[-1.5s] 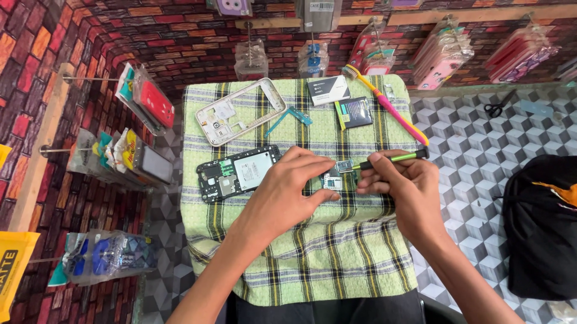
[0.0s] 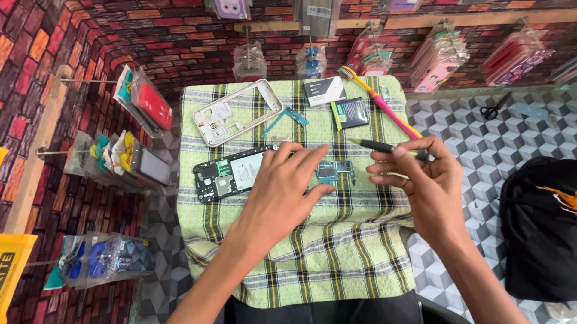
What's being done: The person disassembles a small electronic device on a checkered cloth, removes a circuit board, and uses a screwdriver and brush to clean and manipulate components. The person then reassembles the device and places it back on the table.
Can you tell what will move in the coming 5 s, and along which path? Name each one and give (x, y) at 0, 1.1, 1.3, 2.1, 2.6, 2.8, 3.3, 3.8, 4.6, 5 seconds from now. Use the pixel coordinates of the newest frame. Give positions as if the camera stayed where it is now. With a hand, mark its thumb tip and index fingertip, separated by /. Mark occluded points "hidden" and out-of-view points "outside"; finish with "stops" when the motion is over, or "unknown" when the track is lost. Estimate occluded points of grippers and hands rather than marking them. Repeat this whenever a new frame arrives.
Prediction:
yellow and pink toothbrush: (381, 104) (408, 102) (381, 162) (422, 128) (406, 143) (374, 172) (407, 147) (387, 142) (378, 136) (373, 145)
black and green screwdriver: (389, 148) (356, 163) (357, 160) (402, 120) (384, 111) stops
small blue circuit board: (334, 173) (323, 177) (325, 175) (325, 174) (326, 174) (322, 176) (327, 170) stops
left hand: (331, 193)/(324, 146) (328, 207)/(309, 174) (328, 208)/(309, 178) (332, 204)/(312, 174) (330, 207)/(311, 178) (325, 206)/(313, 185) (319, 210)/(315, 186) stops
right hand: (403, 151)/(400, 150) (410, 112)/(417, 109) (365, 176)/(378, 155) (409, 133)/(417, 133) (415, 154)/(405, 142) (382, 181)/(378, 169) (404, 152)/(402, 139) (385, 148)/(390, 142) (379, 141)/(383, 135) (388, 152)/(374, 140)

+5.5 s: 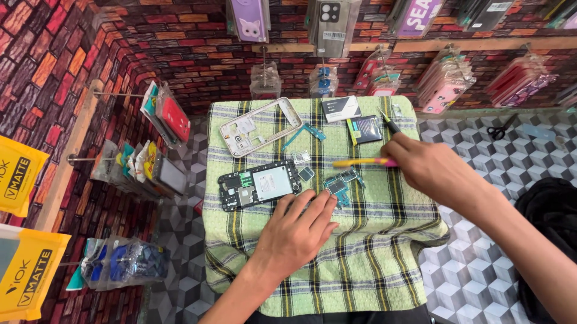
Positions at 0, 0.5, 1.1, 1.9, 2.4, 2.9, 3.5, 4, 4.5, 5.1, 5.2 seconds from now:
yellow and pink toothbrush: (386, 162) (359, 113) (319, 108) (382, 155) (351, 115) (345, 95) (397, 192) (384, 188) (394, 192) (390, 189) (396, 191)
left hand: (334, 224)/(331, 198) (335, 225)/(331, 199) (336, 225)/(331, 199) (333, 225)/(329, 199) (334, 225)/(330, 200) (336, 224)/(331, 198) (345, 237)/(336, 196) (349, 238)/(337, 196) (348, 231)/(337, 199) (346, 223)/(340, 193) (346, 223)/(340, 193)
right hand: (405, 164)/(391, 153) (354, 126)/(350, 118) (327, 113)/(323, 111) (381, 163)/(383, 156) (343, 125)/(346, 117) (347, 112)/(346, 96) (412, 205)/(398, 185) (394, 194)/(382, 180) (397, 194)/(392, 187) (398, 201)/(391, 190) (398, 202)/(393, 193)

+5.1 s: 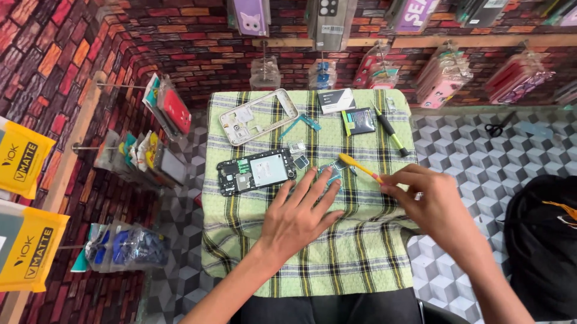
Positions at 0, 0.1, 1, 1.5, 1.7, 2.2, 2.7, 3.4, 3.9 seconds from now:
yellow and pink toothbrush: (382, 180) (388, 182) (377, 183) (375, 184) (393, 188) (373, 157) (394, 154) (389, 156) (374, 162)
small blue circuit board: (334, 173) (334, 173) (334, 173) (334, 173) (334, 173) (335, 164) (339, 170) (332, 146) (324, 152)
left hand: (340, 212)/(334, 182) (339, 212)/(334, 183) (340, 211)/(335, 184) (339, 209)/(334, 182) (342, 211)/(333, 184) (339, 186)/(332, 148) (337, 199)/(339, 154) (336, 172)/(324, 131) (332, 175)/(313, 130)
right hand: (390, 192)/(383, 181) (389, 192)/(385, 183) (382, 194)/(380, 183) (377, 196)/(374, 185) (401, 197)/(395, 185) (363, 156)/(361, 147) (385, 149)/(387, 140) (377, 152)/(376, 142) (359, 158)/(358, 150)

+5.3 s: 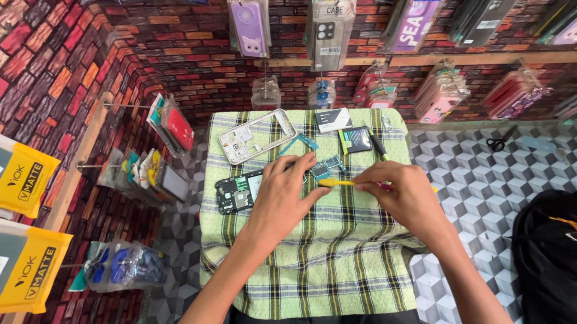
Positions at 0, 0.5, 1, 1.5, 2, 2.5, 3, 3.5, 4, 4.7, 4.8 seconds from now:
yellow and pink toothbrush: (374, 184) (374, 178) (349, 183) (429, 159) (442, 160) (407, 172) (398, 170) (365, 179) (380, 174) (370, 178) (377, 178)
small blue circuit board: (325, 169) (319, 170) (327, 172) (386, 151) (396, 150) (366, 174) (358, 175) (330, 175) (334, 178) stops
black phone chassis: (248, 191) (248, 191) (256, 187) (278, 188) (345, 189) (345, 189) (343, 187) (320, 179) (316, 174) stops
left hand: (327, 193)/(311, 153) (324, 199)/(305, 142) (256, 205)/(254, 157) (276, 211)/(269, 164) (305, 181)/(313, 171) (270, 209)/(266, 188) (338, 210)/(328, 163) (325, 198)/(321, 161) (316, 188)/(323, 176) (305, 195)/(317, 177) (302, 193)/(317, 177)
right hand: (355, 187)/(351, 182) (358, 182)/(359, 171) (329, 188)/(328, 155) (395, 159)/(401, 154) (403, 160)/(413, 155) (378, 175)/(382, 168) (374, 167)/(374, 164) (345, 176)/(343, 164) (365, 173)/(363, 158) (361, 178)/(356, 169) (369, 181)/(364, 174)

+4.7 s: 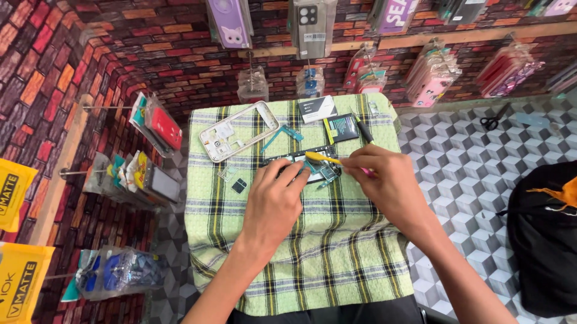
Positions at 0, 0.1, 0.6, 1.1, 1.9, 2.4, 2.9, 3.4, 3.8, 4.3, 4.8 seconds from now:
yellow and pink toothbrush: (358, 167) (365, 167) (361, 174) (352, 180) (361, 176) (354, 177) (348, 175) (359, 173) (353, 176) (346, 176) (358, 177)
left hand: (293, 189)/(304, 170) (290, 188)/(304, 170) (291, 194)/(307, 170) (292, 196)/(308, 171) (292, 196)/(309, 172) (290, 183)/(301, 168) (299, 202)/(321, 180) (296, 202)/(323, 178) stops
right hand: (349, 168)/(343, 159) (357, 171)/(352, 164) (352, 177)/(348, 170) (343, 178)/(340, 172) (348, 177)/(347, 170) (344, 183)/(339, 174) (348, 178)/(340, 172) (350, 178)/(343, 172) (348, 177)/(338, 170) (349, 178)/(339, 171) (351, 180)/(343, 173)

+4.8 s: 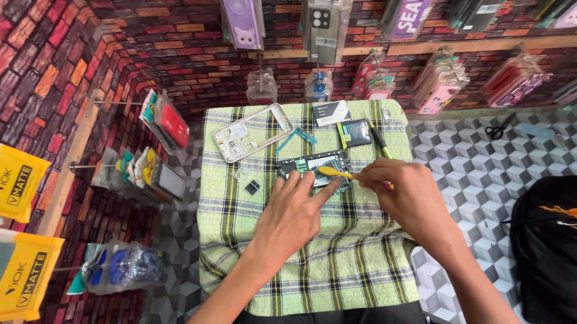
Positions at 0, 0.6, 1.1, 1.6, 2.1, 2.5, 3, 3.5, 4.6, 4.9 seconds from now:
yellow and pink toothbrush: (370, 180) (361, 182) (377, 173) (380, 180) (374, 192) (370, 196) (359, 186) (381, 192) (389, 184) (379, 187)
left hand: (309, 203)/(335, 180) (311, 203)/(334, 182) (313, 200)/(336, 177) (309, 197)/(319, 176) stops
right hand: (362, 183)/(355, 176) (360, 183)/(351, 175) (375, 174)/(366, 164) (374, 184)/(368, 174) (366, 194)/(365, 186) (360, 194)/(359, 187) (348, 185)/(348, 178) (374, 193)/(365, 185) (383, 185)/(377, 177) (378, 190)/(371, 182)

